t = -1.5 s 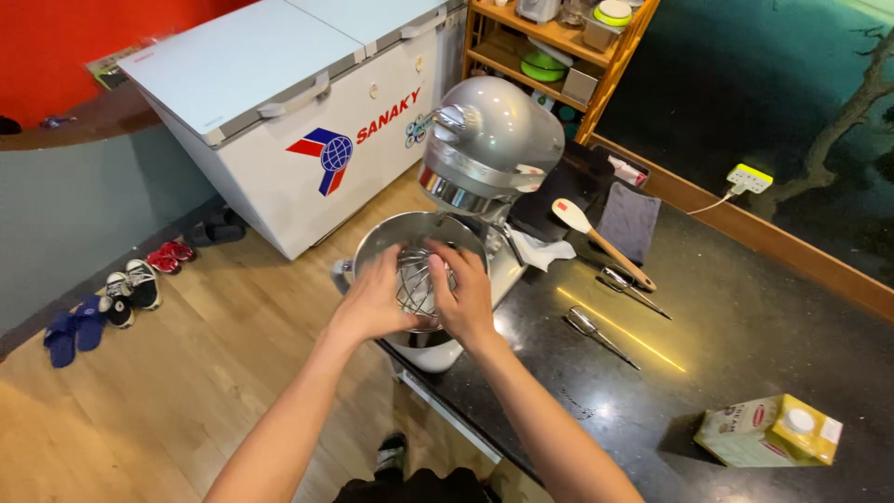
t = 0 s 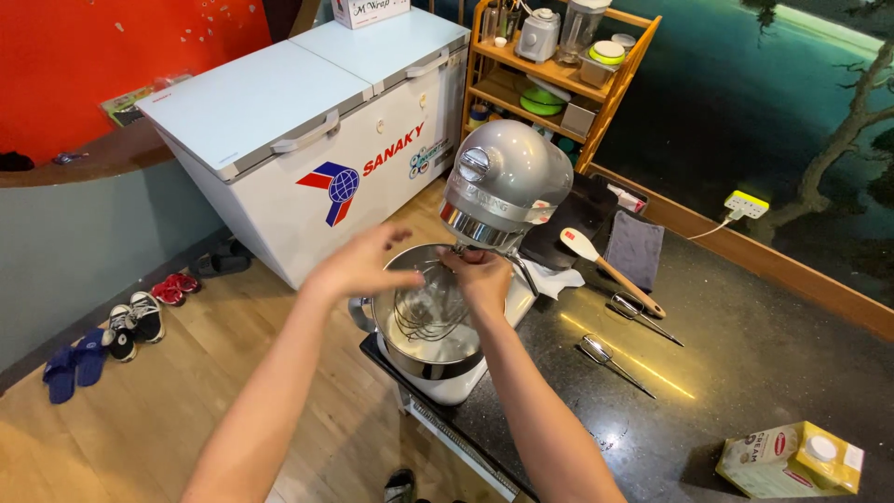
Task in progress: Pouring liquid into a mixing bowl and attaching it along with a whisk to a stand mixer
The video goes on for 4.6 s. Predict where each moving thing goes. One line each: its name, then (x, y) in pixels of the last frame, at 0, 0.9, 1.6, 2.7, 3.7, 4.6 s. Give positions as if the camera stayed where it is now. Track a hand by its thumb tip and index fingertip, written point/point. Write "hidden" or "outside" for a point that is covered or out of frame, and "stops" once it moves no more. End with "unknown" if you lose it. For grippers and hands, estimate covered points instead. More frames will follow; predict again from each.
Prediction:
wire whisk attachment: (430, 306) (432, 298) (463, 317) stops
silver stand mixer head: (507, 179) (507, 179) (496, 200) (483, 216) (486, 215) (496, 210)
left hand: (419, 280)/(408, 228) (438, 251)/(425, 181) (448, 256)/(437, 230) (424, 303)/(407, 279) (432, 304)/(409, 282) (473, 220)/(430, 197)
right hand: (440, 251)/(459, 265) (446, 249)/(460, 253) (536, 290)/(553, 282) (543, 231)/(541, 252) (537, 282)/(510, 285) (511, 267)/(507, 276)

